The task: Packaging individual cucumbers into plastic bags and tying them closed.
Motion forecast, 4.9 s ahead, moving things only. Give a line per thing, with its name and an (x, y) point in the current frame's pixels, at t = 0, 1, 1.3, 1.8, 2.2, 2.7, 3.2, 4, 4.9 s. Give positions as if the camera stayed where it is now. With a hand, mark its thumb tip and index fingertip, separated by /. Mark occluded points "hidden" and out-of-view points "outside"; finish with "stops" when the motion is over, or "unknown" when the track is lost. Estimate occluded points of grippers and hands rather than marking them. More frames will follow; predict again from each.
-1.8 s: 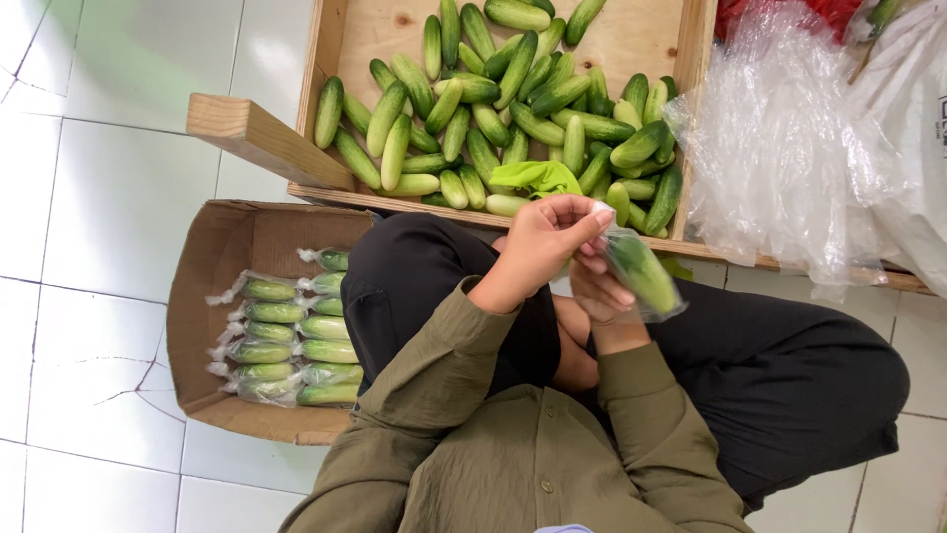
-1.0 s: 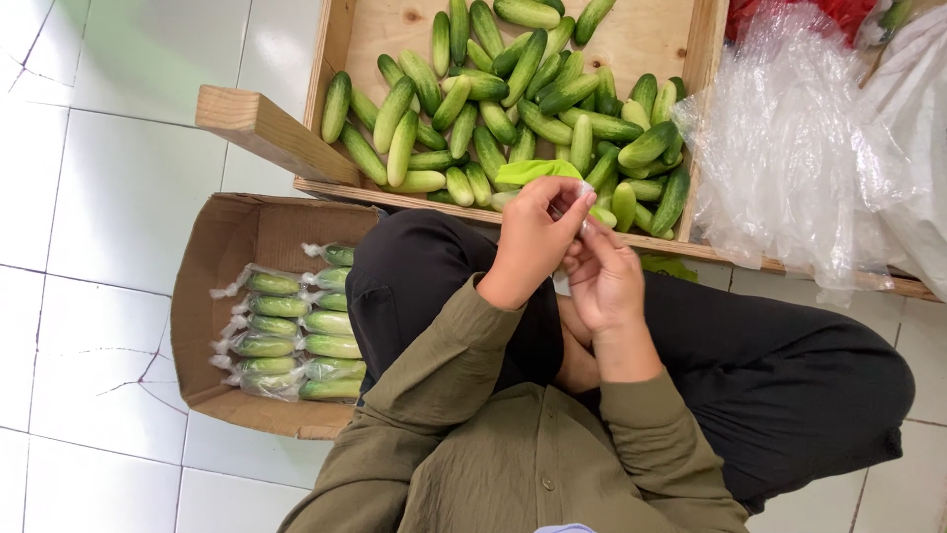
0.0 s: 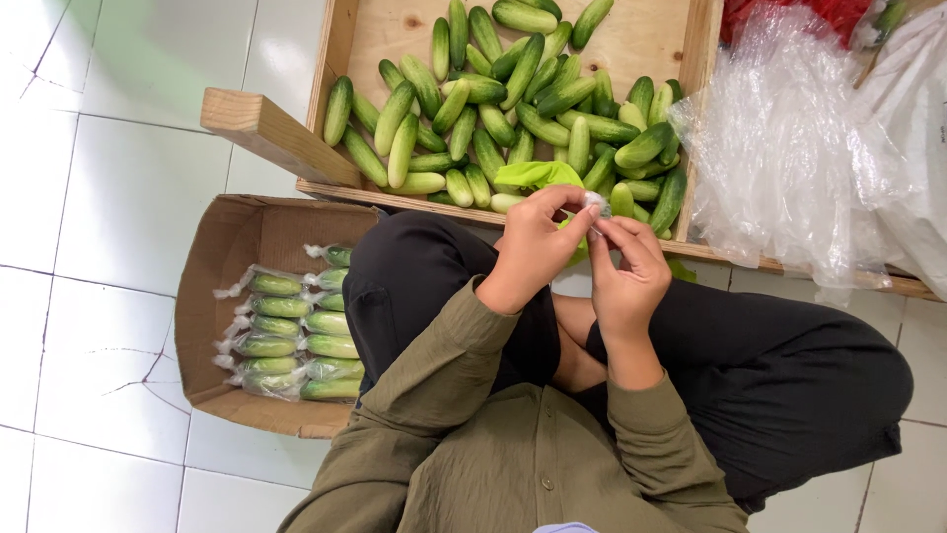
cucumber in clear plastic bag: (584, 241) (605, 255) (610, 266) (602, 267) (596, 255) (599, 256) (575, 261) (565, 244) (566, 244)
left hand: (595, 208)/(591, 200) (610, 256)/(609, 241) (620, 268)/(616, 256) (624, 270)/(625, 255) (608, 239)/(620, 228) (615, 243)/(621, 232) (570, 215)/(574, 209) (558, 213)/(562, 201) (553, 212)/(556, 200)
right hand: (590, 225)/(597, 217) (612, 242)/(612, 220) (618, 252)/(620, 247) (626, 260)/(630, 256) (613, 259)/(619, 251) (624, 259)/(629, 249) (593, 275)/(546, 264) (586, 261)/(552, 261) (585, 254)/(556, 272)

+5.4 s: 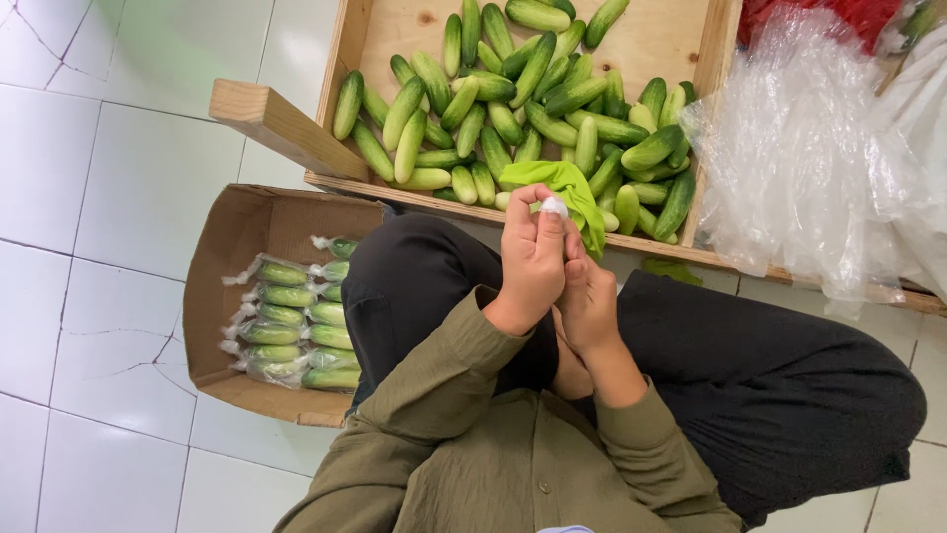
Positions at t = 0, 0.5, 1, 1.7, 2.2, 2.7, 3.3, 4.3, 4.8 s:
cucumber in clear plastic bag: (562, 244) (582, 275) (618, 271) (597, 259) (575, 296) (603, 277) (579, 307) (277, 223) (336, 229)
left hand: (550, 210)/(554, 197) (583, 240)/(601, 224) (619, 258)/(628, 237) (616, 245)/(618, 225) (609, 254)/(623, 238) (623, 274)/(647, 266) (603, 218)/(635, 228) (306, 272)/(301, 263) (357, 257)/(348, 247)
right hand: (575, 258)/(551, 263) (601, 256)/(613, 224) (628, 242)/(641, 238) (627, 244)/(628, 240) (621, 252)/(630, 235) (639, 250)/(634, 257) (663, 231)/(650, 239) (292, 252)/(272, 221) (351, 234)/(351, 220)

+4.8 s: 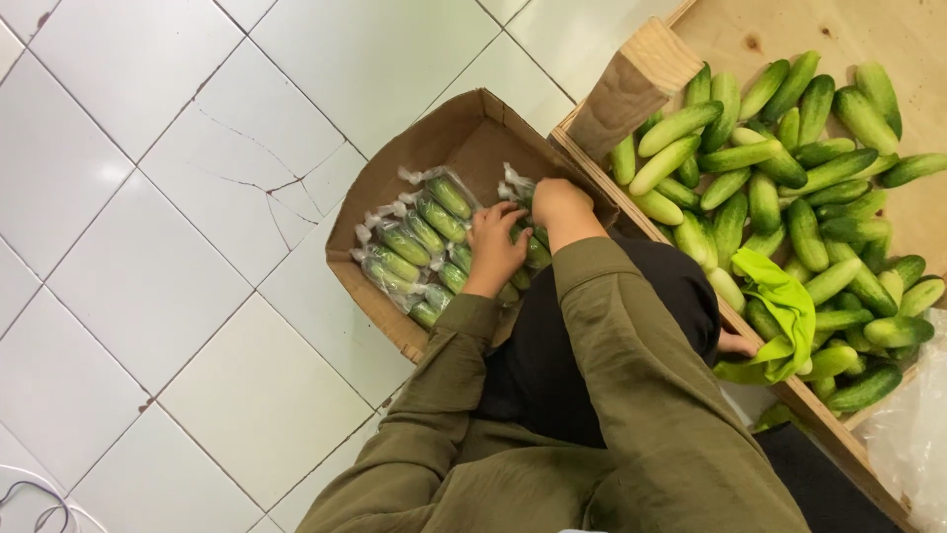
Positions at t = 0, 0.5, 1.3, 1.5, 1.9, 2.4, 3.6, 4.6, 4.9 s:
cucumber in clear plastic bag: (524, 190) (537, 187) (548, 203) stops
lime green cloth: (778, 315) (778, 315) (778, 315) (778, 315) (774, 299) (820, 370) (923, 439) (913, 452) outside
pale green cucumber: (832, 281) (832, 281) (832, 281) (832, 281) (832, 281) (832, 281) (930, 414) outside outside
left hand: (529, 231)/(524, 215) (531, 235)/(526, 217) (623, 250)/(639, 235) (707, 284)/(726, 269) (919, 303)/outside (813, 280)/(813, 263) (946, 385)/outside outside outside
right hand: (551, 213)/(549, 194) (544, 223)/(550, 184) (669, 244)/(670, 226) (762, 309)/(783, 293) (777, 361)/(784, 350) (854, 405)/(860, 399) outside outside outside

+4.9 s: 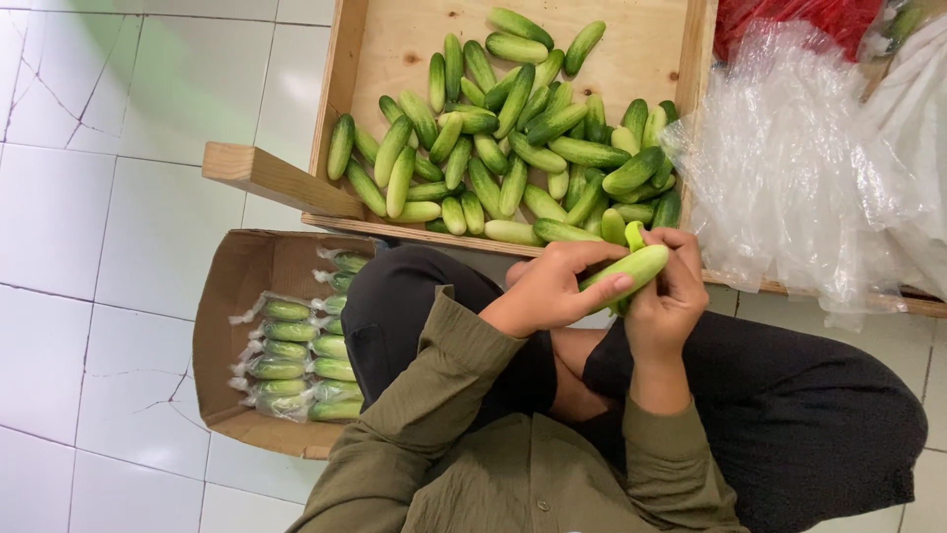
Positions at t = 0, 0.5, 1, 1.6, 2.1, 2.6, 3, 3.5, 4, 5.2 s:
lime green cloth: (630, 252) (597, 258) (629, 252) (558, 275) (563, 259) (642, 249) (550, 281) (611, 248) (613, 251) (606, 292)
pale green cucumber: (623, 275) (593, 239) (609, 266) (564, 223) (567, 230) (613, 275) (555, 225) (596, 259) (598, 269) (613, 267)
left hand: (626, 278)/(637, 249) (574, 220)/(593, 223) (609, 239)/(613, 252) (546, 197)/(576, 211) (554, 201)/(556, 181) (635, 257)/(638, 241) (530, 198)/(554, 187) (596, 231)/(616, 227) (598, 232)/(610, 220) (623, 252)/(635, 231)
right hand: (642, 246)/(639, 230) (594, 262)/(597, 237) (638, 250)/(651, 213) (564, 279)/(569, 233) (555, 277)/(574, 228) (669, 263)/(682, 219) (558, 287)/(571, 235) (617, 255)/(644, 206) (609, 257)/(640, 209) (659, 253)/(626, 267)

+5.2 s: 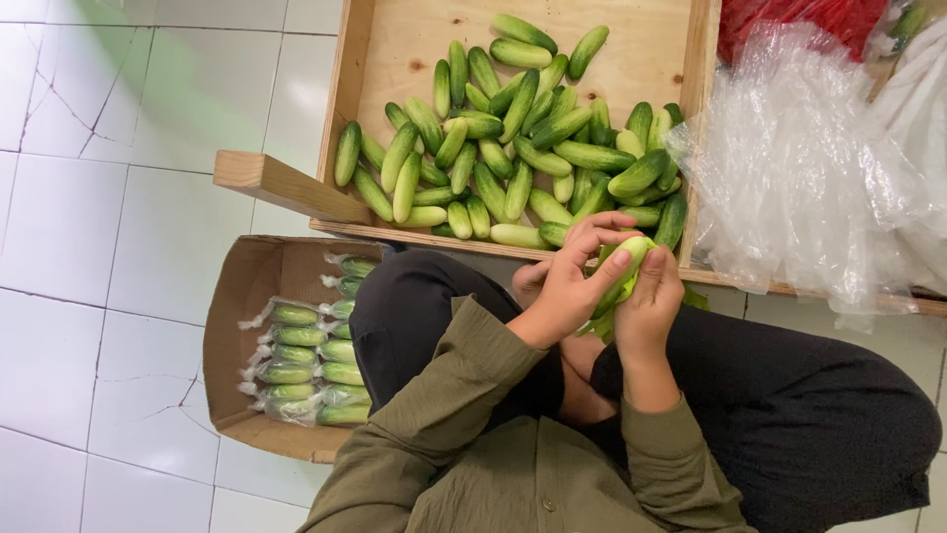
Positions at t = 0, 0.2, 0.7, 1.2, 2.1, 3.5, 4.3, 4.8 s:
lime green cloth: (613, 293) (627, 272) (576, 316) (570, 290) (609, 244) (597, 335) (582, 305) (557, 252)
pale green cucumber: (620, 268) (624, 273) (582, 250) (550, 228) (596, 259) (587, 283) (586, 268) (508, 231)
left hand: (629, 253)/(641, 232) (638, 261)/(650, 236) (562, 220)/(591, 212) (548, 193)/(547, 172) (589, 226)/(616, 207) (611, 251)/(617, 238) (583, 227)/(601, 235) (469, 186)/(486, 189)
right hand: (666, 254)/(633, 268) (678, 255)/(640, 252) (616, 256)/(571, 265) (593, 270)/(577, 245) (616, 222)/(610, 222) (624, 276)/(581, 270) (583, 246)/(577, 224) (564, 215)/(575, 201)

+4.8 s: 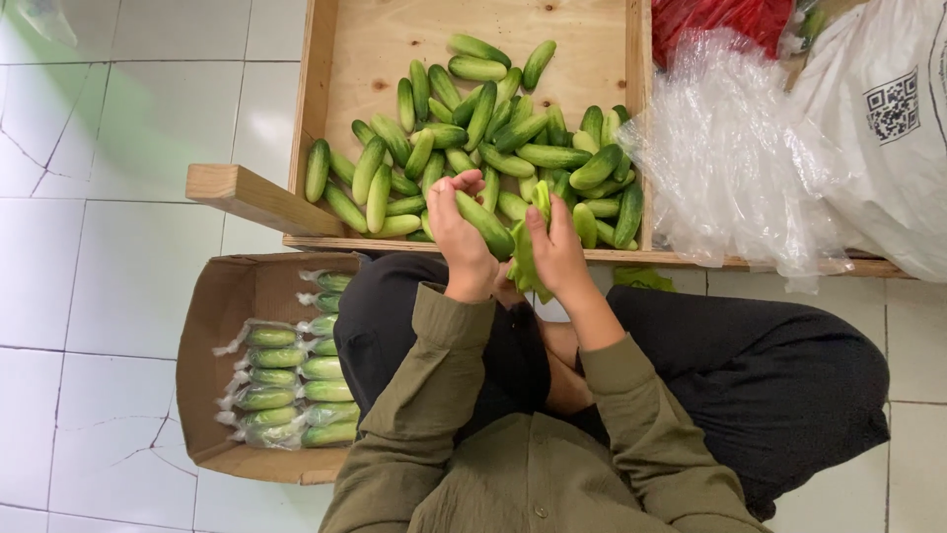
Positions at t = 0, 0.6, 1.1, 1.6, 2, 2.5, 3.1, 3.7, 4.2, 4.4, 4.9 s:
lime green cloth: (530, 249) (515, 217) stops
pale green cucumber: (482, 224) (599, 255) (658, 268) (669, 265) (690, 260) (674, 274) (645, 258) (682, 282) (686, 287) (683, 290) (687, 299)
clear plastic bag: hidden hidden hidden (659, 142) (651, 172) (614, 243) (582, 246) (589, 264) (595, 271) (595, 273) (600, 298)
left hand: (442, 183)/(459, 185) (579, 208)/(611, 221) (651, 190)/(645, 178) (658, 174)/(649, 175) (655, 203)/(650, 197) (614, 283)/(595, 257) (582, 263)/(565, 248) (583, 277)/(571, 258) (582, 275)/(561, 257) (581, 277)/(561, 257) (581, 294)/(583, 286)
right hand: (533, 205)/(542, 195) (594, 261)/(593, 252) (653, 272)/(644, 262) (667, 265)/(657, 252) (676, 262)/(680, 248) (629, 271)/(658, 262) (624, 271)/(644, 249) (674, 306)/(712, 282) (681, 311)/(715, 280) (680, 313)/(712, 284) (690, 314)/(724, 292)

